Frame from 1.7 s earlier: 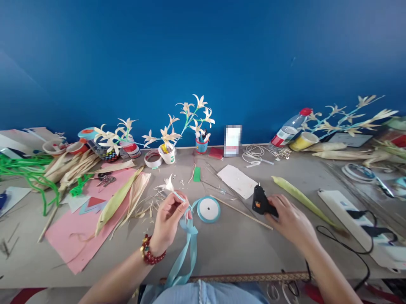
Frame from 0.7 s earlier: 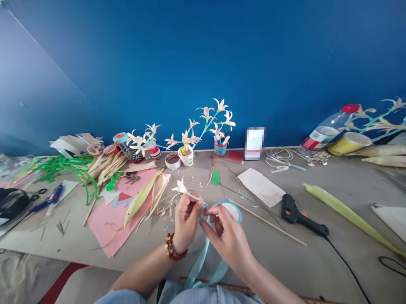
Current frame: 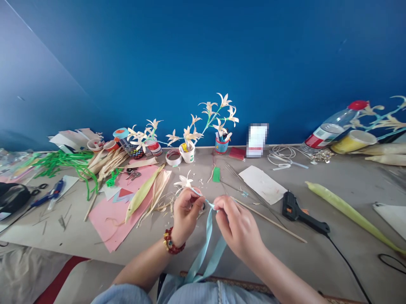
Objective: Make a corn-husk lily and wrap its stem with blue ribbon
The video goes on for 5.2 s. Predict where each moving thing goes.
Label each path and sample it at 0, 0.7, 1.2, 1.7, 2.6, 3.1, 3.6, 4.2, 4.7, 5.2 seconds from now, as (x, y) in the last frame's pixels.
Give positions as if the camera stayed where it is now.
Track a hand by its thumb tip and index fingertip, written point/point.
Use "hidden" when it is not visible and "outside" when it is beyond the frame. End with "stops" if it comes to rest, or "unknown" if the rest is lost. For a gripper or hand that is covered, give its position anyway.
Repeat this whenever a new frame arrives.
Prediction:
corn-husk lily with stem: (188, 184) (192, 185) (203, 189) (204, 189) (204, 191) (201, 188) stops
left hand: (203, 197)/(202, 202) (205, 199)/(203, 205) (215, 207)/(209, 213) (215, 210)/(211, 215) (214, 210)/(213, 216) (213, 208)/(212, 212) (212, 208)/(213, 209) (213, 210)/(211, 213) (213, 209)/(212, 212) (213, 209)/(210, 210)
right hand: (223, 209)/(214, 212) (214, 205)/(212, 206) (215, 211)/(215, 212) (216, 215)/(220, 216) (215, 216)/(216, 214) (213, 212)/(216, 210) (214, 211)/(218, 209) (214, 213)/(217, 212) (214, 213)/(217, 212) (214, 210)/(217, 212)

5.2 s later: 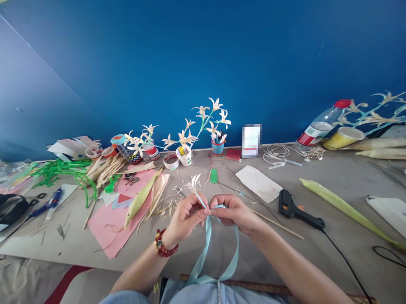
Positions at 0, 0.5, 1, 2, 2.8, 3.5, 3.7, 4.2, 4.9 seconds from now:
corn-husk lily with stem: (195, 188) (198, 190) (200, 188) (203, 191) (203, 190) (204, 189) (204, 189) (210, 183) (210, 181)
left hand: (209, 210)/(206, 210) (210, 210)/(207, 213) (214, 208)/(210, 209) (215, 208)/(213, 210) (215, 209)/(212, 210) (213, 209)/(211, 210) (204, 212)/(207, 204) (198, 212)/(194, 191) (197, 216)/(191, 192)
right hand: (209, 210)/(213, 212) (211, 212)/(215, 216) (213, 209)/(217, 212) (214, 210)/(219, 213) (214, 212)/(217, 215) (213, 211)/(217, 214) (213, 211)/(217, 214) (216, 204)/(219, 207) (216, 204)/(219, 208)

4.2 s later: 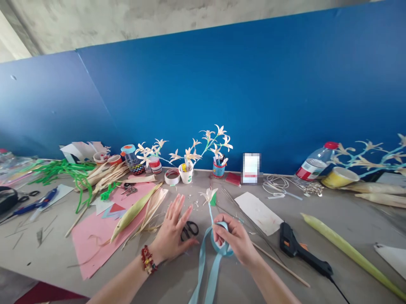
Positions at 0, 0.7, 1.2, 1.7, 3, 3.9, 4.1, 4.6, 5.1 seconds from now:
corn-husk lily with stem: (209, 200) (210, 199) (208, 220) (210, 229) (210, 207) (202, 206) stops
left hand: (192, 232)/(192, 207) (192, 235)/(189, 207) (207, 227)/(205, 224) (195, 228)/(196, 218) (202, 220)/(203, 217) (206, 223)/(205, 227) stops
right hand: (214, 223)/(216, 227) (214, 223)/(215, 229) (215, 236)/(213, 236) (219, 236)/(214, 234) (215, 231)/(213, 233) (207, 231)/(209, 236) (207, 232)/(209, 237) (209, 228)/(210, 234) (210, 226)/(211, 231)

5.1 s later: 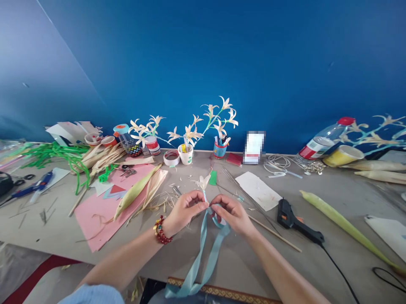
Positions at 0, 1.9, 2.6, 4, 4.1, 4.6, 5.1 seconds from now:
corn-husk lily with stem: (203, 186) (176, 178) (184, 180) (188, 188) (188, 189) (190, 191) (191, 192)
light blue ribbon strip: (204, 236) (184, 233) (180, 234) (178, 239) stops
black-handled scissors: (179, 194) hidden (218, 228) (213, 230) stops
left hand: (208, 203)/(205, 207) (188, 191)/(188, 193) (190, 195)/(189, 199) (195, 207)/(195, 208) (195, 209)/(195, 209) (196, 213)/(195, 212) (198, 214)/(197, 212)

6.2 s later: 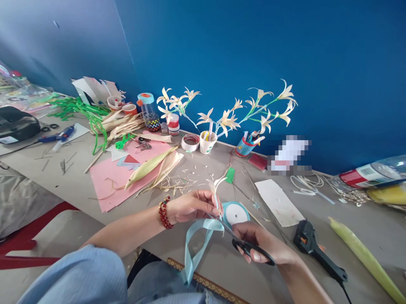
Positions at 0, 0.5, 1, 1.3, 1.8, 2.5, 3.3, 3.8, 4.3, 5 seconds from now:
corn-husk lily with stem: (214, 187) (214, 188) (216, 190) (216, 190) (216, 192) stops

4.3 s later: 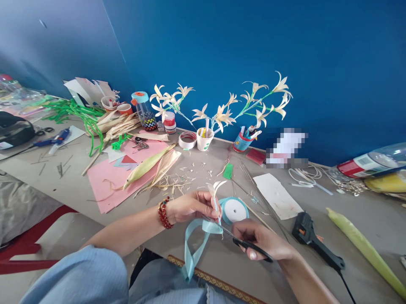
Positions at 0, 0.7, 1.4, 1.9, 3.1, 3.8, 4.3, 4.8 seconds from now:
corn-husk lily with stem: (214, 190) (214, 190) (213, 190) (203, 175) (201, 192) (196, 232) (204, 226) (208, 228)
light blue ribbon strip: (190, 231) (190, 231) (191, 231) (202, 224) (204, 234) (208, 239) stops
black-handled scissors: (236, 239) (235, 239) (236, 239) (248, 241) (240, 197) (232, 207) (230, 247) (225, 246)
left hand: (220, 216)/(215, 213) (220, 216)/(215, 213) (219, 215)/(216, 213) (216, 195)/(213, 194) (219, 205)/(219, 205) (220, 222)/(217, 218) (220, 203)/(215, 203) (220, 203)/(212, 204)
right hand: (251, 258)/(248, 245) (251, 255)/(246, 245) (249, 256)/(248, 244) (249, 259)/(257, 242) (223, 209)/(230, 204) (226, 215)/(229, 206) (234, 263)/(230, 271) (226, 260)/(223, 268)

